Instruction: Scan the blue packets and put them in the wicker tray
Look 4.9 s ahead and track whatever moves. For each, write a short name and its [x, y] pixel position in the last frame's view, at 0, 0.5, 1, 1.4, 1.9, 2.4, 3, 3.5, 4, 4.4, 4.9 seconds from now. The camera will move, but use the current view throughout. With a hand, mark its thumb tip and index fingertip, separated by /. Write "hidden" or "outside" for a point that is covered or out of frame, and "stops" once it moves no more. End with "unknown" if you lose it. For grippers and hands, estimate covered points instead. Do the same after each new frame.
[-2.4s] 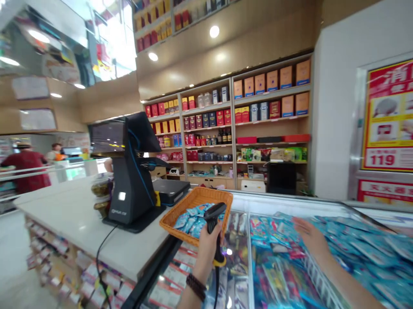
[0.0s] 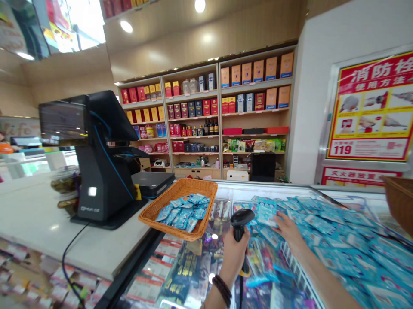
black handheld barcode scanner: [241, 224] [249, 228] [248, 229] [249, 228] [220, 216] [152, 215] [177, 214] [238, 213] [247, 225] [253, 229] [257, 232]
blue packet: [267, 214] [263, 219] [263, 209] [263, 208] [248, 207] [198, 200] hidden hidden hidden hidden hidden
blue packet: hidden hidden hidden hidden hidden hidden hidden [276, 222] [281, 214] [273, 213] [274, 213]
left hand: [252, 226]/[247, 235] [260, 234]/[254, 238] [259, 235]/[253, 241] [259, 235]/[253, 240] [230, 217]/[225, 225] [162, 213]/[159, 226] [188, 215]/[183, 227] [250, 215]/[243, 223] [259, 229]/[253, 236] [264, 237]/[257, 241] [266, 241]/[260, 246]
right hand: [273, 213]/[275, 215] [264, 214]/[267, 215] [266, 215]/[270, 215] [265, 214]/[270, 214] [254, 212]/[256, 212] [202, 204]/[205, 200] [254, 208]/[253, 207] [275, 221]/[279, 217] [280, 217]/[282, 210] [281, 212]/[280, 206] [280, 211]/[280, 206]

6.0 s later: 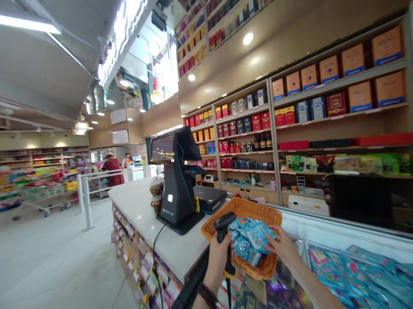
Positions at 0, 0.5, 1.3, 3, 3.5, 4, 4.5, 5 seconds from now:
black handheld barcode scanner: [223, 227] [226, 232] [344, 286] [338, 286] [225, 236] [213, 238] [279, 250] [348, 289]
blue packet: hidden hidden hidden [405, 295] [269, 241] hidden hidden hidden
left hand: [234, 228]/[229, 238] [238, 236]/[232, 247] [378, 304]/outside [368, 304]/outside [236, 237]/[231, 250] [224, 239]/[219, 251] [299, 260]/[288, 269] [385, 306]/outside
right hand: [265, 233]/[268, 229] [311, 247]/[310, 242] unknown

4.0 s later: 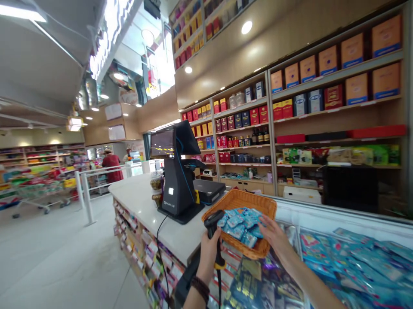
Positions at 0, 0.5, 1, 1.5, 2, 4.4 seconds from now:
black handheld barcode scanner: [213, 224] [273, 232] [331, 261] [348, 275] [346, 275] [278, 226]
blue packet: hidden hidden outside outside [405, 278] hidden
left hand: [223, 225]/[219, 236] [290, 239]/[280, 248] [360, 272]/[343, 281] [377, 294]/[356, 294] [378, 293]/[357, 296] [297, 232]/[285, 239]
right hand: [260, 224]/[261, 218] [412, 274]/[408, 273] outside outside outside [399, 259]/[396, 256]

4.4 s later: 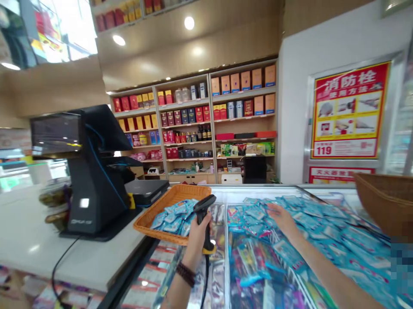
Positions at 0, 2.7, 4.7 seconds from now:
black handheld barcode scanner: [203, 210] [142, 226] [247, 227]
left hand: [214, 211]/[208, 219] [154, 222]/[149, 236] [259, 230]/[254, 238]
right hand: [265, 209]/[265, 207] [178, 212]/[181, 209] [282, 219]/[283, 222]

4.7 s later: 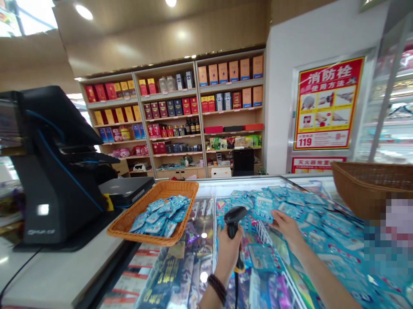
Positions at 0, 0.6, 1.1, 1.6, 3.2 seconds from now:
black handheld barcode scanner: [234, 221] [238, 223] [234, 220] [160, 212] [228, 216]
blue packet: [263, 209] [257, 213] [256, 212] [208, 204] hidden
left hand: [245, 224]/[240, 232] [248, 228]/[244, 236] [245, 224]/[240, 232] [169, 210]/[166, 222] [239, 218]/[234, 227]
right hand: [268, 211]/[269, 213] [263, 213]/[262, 214] [261, 214]/[263, 214] [213, 203]/[216, 202] [256, 256]/[253, 237]

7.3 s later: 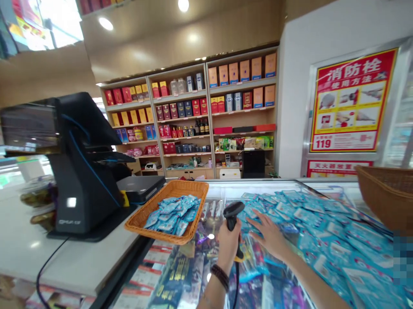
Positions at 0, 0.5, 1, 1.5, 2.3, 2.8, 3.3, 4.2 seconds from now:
black handheld barcode scanner: [232, 215] [232, 220] [230, 220] [239, 223] [247, 229] [243, 226] [166, 212] [171, 214]
blue packet: hidden [254, 241] [254, 232] [258, 228] [264, 221] [262, 216] hidden hidden
left hand: [242, 216]/[238, 224] [242, 221]/[237, 231] [241, 221]/[237, 230] [250, 228]/[245, 234] [260, 234]/[253, 242] [255, 231]/[249, 238] [176, 210]/[174, 220] [182, 214]/[178, 224]
right hand: [249, 228]/[247, 218] [252, 227]/[253, 233] [256, 225]/[256, 219] unknown

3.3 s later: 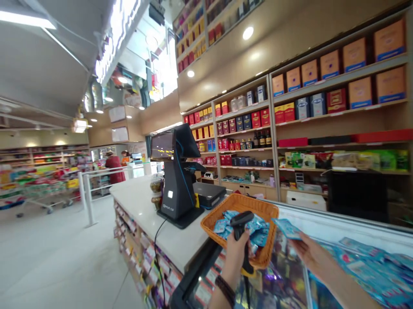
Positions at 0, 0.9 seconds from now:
left hand: [253, 227]/[247, 236] [260, 234]/[252, 242]

